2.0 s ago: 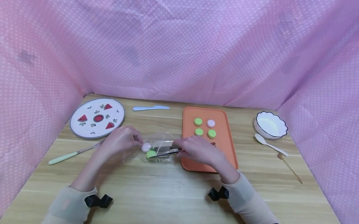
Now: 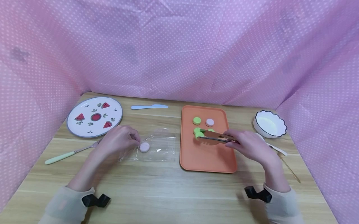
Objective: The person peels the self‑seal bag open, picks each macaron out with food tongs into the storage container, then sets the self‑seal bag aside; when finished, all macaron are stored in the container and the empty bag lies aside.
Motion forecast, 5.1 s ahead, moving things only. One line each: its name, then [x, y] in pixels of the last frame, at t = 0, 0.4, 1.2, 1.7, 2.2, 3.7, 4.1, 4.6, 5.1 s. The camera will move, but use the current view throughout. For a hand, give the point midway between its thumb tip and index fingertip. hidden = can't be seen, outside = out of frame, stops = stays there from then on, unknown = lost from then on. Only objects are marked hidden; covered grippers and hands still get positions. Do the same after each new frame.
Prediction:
metal food tongs: [225, 138] [227, 143] [225, 145] [224, 145] [224, 145] [185, 142] [173, 143] stops
green macaron: [199, 134] [201, 141] [198, 144] [198, 144] [198, 144] hidden hidden hidden hidden
right hand: [223, 143] [225, 147] [222, 149] [223, 149] [223, 150] [182, 147] [173, 149] stops

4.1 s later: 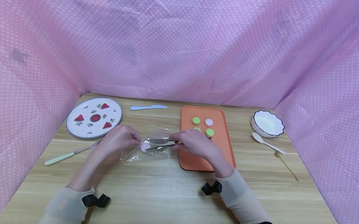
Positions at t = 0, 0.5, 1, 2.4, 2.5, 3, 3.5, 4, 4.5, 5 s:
metal food tongs: [173, 143] [170, 144] [170, 143] [175, 142] [176, 142] [200, 134] [234, 138] [239, 144] [238, 145] [237, 146]
pink macaron: [145, 147] [146, 147] [147, 147] [149, 146] [150, 146] [174, 134] [208, 133] [212, 141] [211, 144] [210, 146]
right hand: [172, 148] [171, 149] [171, 149] [172, 147] [172, 147] [197, 140] [233, 143] [239, 147] [237, 149] [237, 150]

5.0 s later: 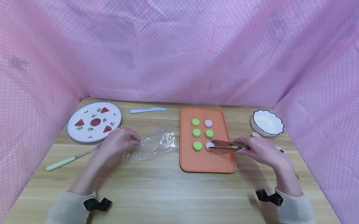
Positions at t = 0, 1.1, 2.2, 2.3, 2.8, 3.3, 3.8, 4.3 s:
metal food tongs: [236, 146] [237, 146] [237, 146] [237, 147] [241, 142] [250, 130] [248, 139] hidden
clear self-seal bag: [152, 145] [152, 145] [152, 145] [152, 145] [152, 145] [148, 142] [146, 139] hidden
left hand: [137, 144] [137, 145] [138, 145] [138, 145] [137, 144] [133, 142] [131, 139] unknown
right hand: [236, 150] [236, 150] [235, 151] [235, 151] [239, 145] [248, 130] [247, 129] unknown

